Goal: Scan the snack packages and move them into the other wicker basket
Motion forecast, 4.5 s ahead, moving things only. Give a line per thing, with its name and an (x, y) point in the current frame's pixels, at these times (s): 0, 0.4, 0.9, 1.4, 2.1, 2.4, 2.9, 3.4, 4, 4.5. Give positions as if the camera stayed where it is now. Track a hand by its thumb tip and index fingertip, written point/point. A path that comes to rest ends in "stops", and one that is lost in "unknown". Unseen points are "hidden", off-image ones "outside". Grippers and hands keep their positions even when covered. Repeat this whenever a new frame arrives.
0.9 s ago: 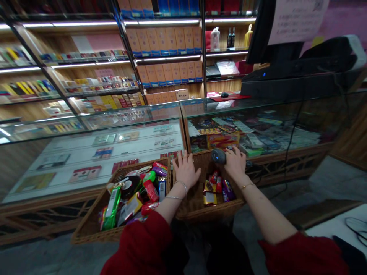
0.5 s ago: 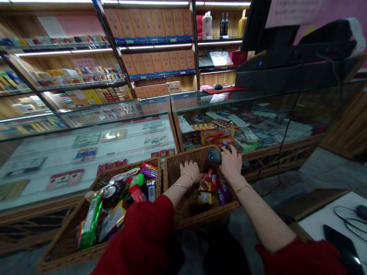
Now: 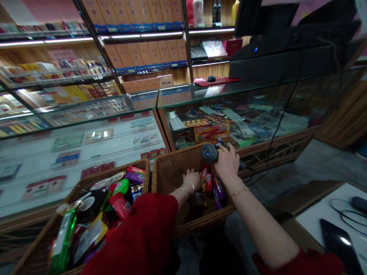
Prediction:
gray handheld barcode scanner: (211, 153) (212, 152) (211, 152) (211, 152) (209, 153) (199, 159) (187, 165) stops
red candy stick pack: (204, 174) (201, 174) (197, 175) (197, 178) (183, 163) (173, 161) stops
left hand: (206, 177)/(200, 176) (199, 181)/(195, 175) (193, 182)/(190, 172) (194, 186)/(190, 180) (179, 169)/(179, 163) (167, 169)/(165, 162) (165, 168)/(162, 160) stops
right hand: (221, 160)/(216, 153) (221, 158)/(216, 152) (220, 159)/(216, 152) (220, 159)/(216, 152) (219, 160)/(214, 153) (209, 162)/(202, 156) (198, 169)/(191, 163) stops

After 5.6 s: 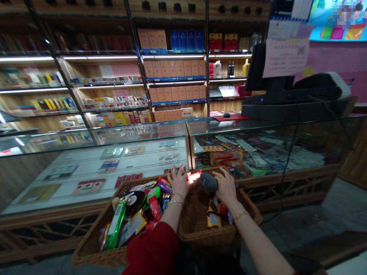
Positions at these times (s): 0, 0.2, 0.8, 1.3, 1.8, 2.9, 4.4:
red candy stick pack: (194, 176) (194, 177) (193, 177) (193, 176) (193, 175) (187, 176) (148, 186)
left hand: (187, 182)/(189, 176) (188, 181)/(189, 176) (189, 181)/(190, 174) (190, 181)/(190, 173) (190, 181)/(190, 173) (183, 184)/(181, 175) (150, 186)/(141, 177)

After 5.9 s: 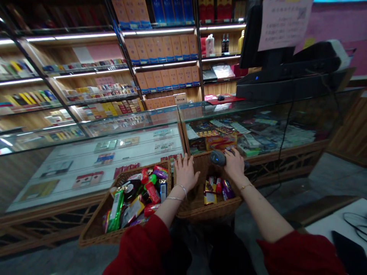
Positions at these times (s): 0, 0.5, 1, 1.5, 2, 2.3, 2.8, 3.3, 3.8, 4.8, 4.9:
gray handheld barcode scanner: (219, 158) (223, 158) (225, 157) (225, 156) (225, 156) (225, 156) (224, 157) (209, 162) (200, 167) stops
purple candy pack: (227, 188) (227, 188) (227, 188) (227, 188) (226, 187) (224, 187) (204, 169) (187, 163) (186, 164) stops
left hand: (198, 172)/(192, 157) (210, 183)/(205, 170) (224, 189)/(228, 178) (223, 185)/(224, 185) (225, 191)/(220, 187) (215, 192)/(218, 183) (200, 175)/(197, 170) (186, 170)/(183, 164) unknown
right hand: (227, 162)/(222, 157) (230, 164)/(226, 158) (232, 162)/(228, 157) (232, 162)/(229, 156) (232, 162)/(228, 156) (231, 161)/(228, 156) (231, 163)/(227, 157) (219, 165)/(213, 160) (210, 168)/(203, 165) (210, 171)/(203, 167) (209, 171)/(203, 167)

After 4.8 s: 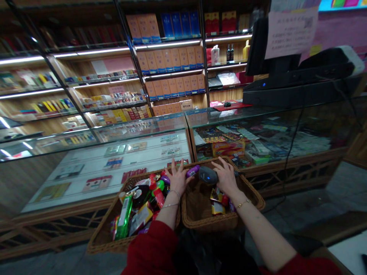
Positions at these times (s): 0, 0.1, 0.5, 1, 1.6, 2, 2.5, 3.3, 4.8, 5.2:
purple candy pack: (193, 171) (193, 171) (193, 171) (193, 171) (193, 171) (193, 171) (193, 171) (193, 170) (151, 185) (140, 222)

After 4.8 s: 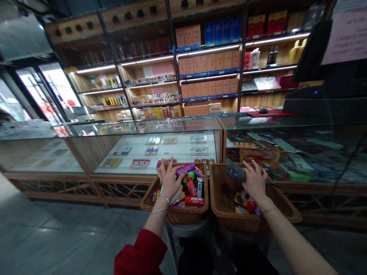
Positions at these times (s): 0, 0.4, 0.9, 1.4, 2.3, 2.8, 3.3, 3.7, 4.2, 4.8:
gray handheld barcode scanner: (236, 173) (238, 173) (248, 171) (259, 170) (261, 169) (262, 170) (262, 169) (259, 169) (242, 174) (242, 175)
purple candy pack: (186, 170) (175, 196) stops
red candy stick pack: (251, 205) (251, 205) (251, 205) (251, 205) (251, 205) (249, 194) (247, 186) (230, 169) (222, 167) (222, 168)
left hand: (182, 174)/(182, 168) (182, 173)/(176, 164) (205, 170)/(201, 159) (231, 176)/(227, 164) (256, 206)/(247, 188) (251, 199)/(247, 190) (245, 186)/(241, 181) (225, 174)/(224, 169) (216, 172)/(216, 166) (216, 173)/(216, 167)
right hand: (246, 178)/(241, 172) (248, 178)/(242, 172) (259, 178)/(252, 170) (269, 177)/(263, 169) (271, 177)/(266, 170) (271, 177)/(267, 170) (271, 177)/(267, 170) (270, 177)/(264, 170) (254, 179)/(247, 173) (253, 179)/(246, 174)

